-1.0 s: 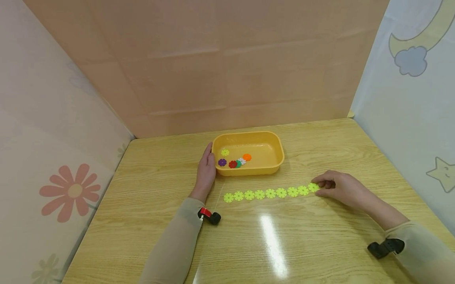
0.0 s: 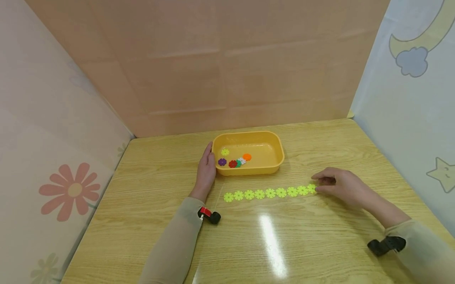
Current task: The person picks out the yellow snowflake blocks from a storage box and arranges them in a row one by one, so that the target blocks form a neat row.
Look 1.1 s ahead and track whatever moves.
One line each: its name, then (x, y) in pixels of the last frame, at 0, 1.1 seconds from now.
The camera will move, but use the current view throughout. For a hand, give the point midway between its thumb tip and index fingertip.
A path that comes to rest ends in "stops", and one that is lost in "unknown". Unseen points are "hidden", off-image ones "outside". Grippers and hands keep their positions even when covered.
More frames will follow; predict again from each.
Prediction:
right hand: (319, 186) (267, 157)

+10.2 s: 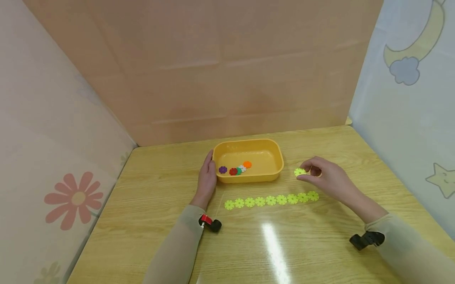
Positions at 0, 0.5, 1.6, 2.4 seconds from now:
yellow snowflake block: (300, 172) (321, 180) (324, 191) (324, 193)
right hand: (305, 175) (327, 183) (329, 195) (328, 193)

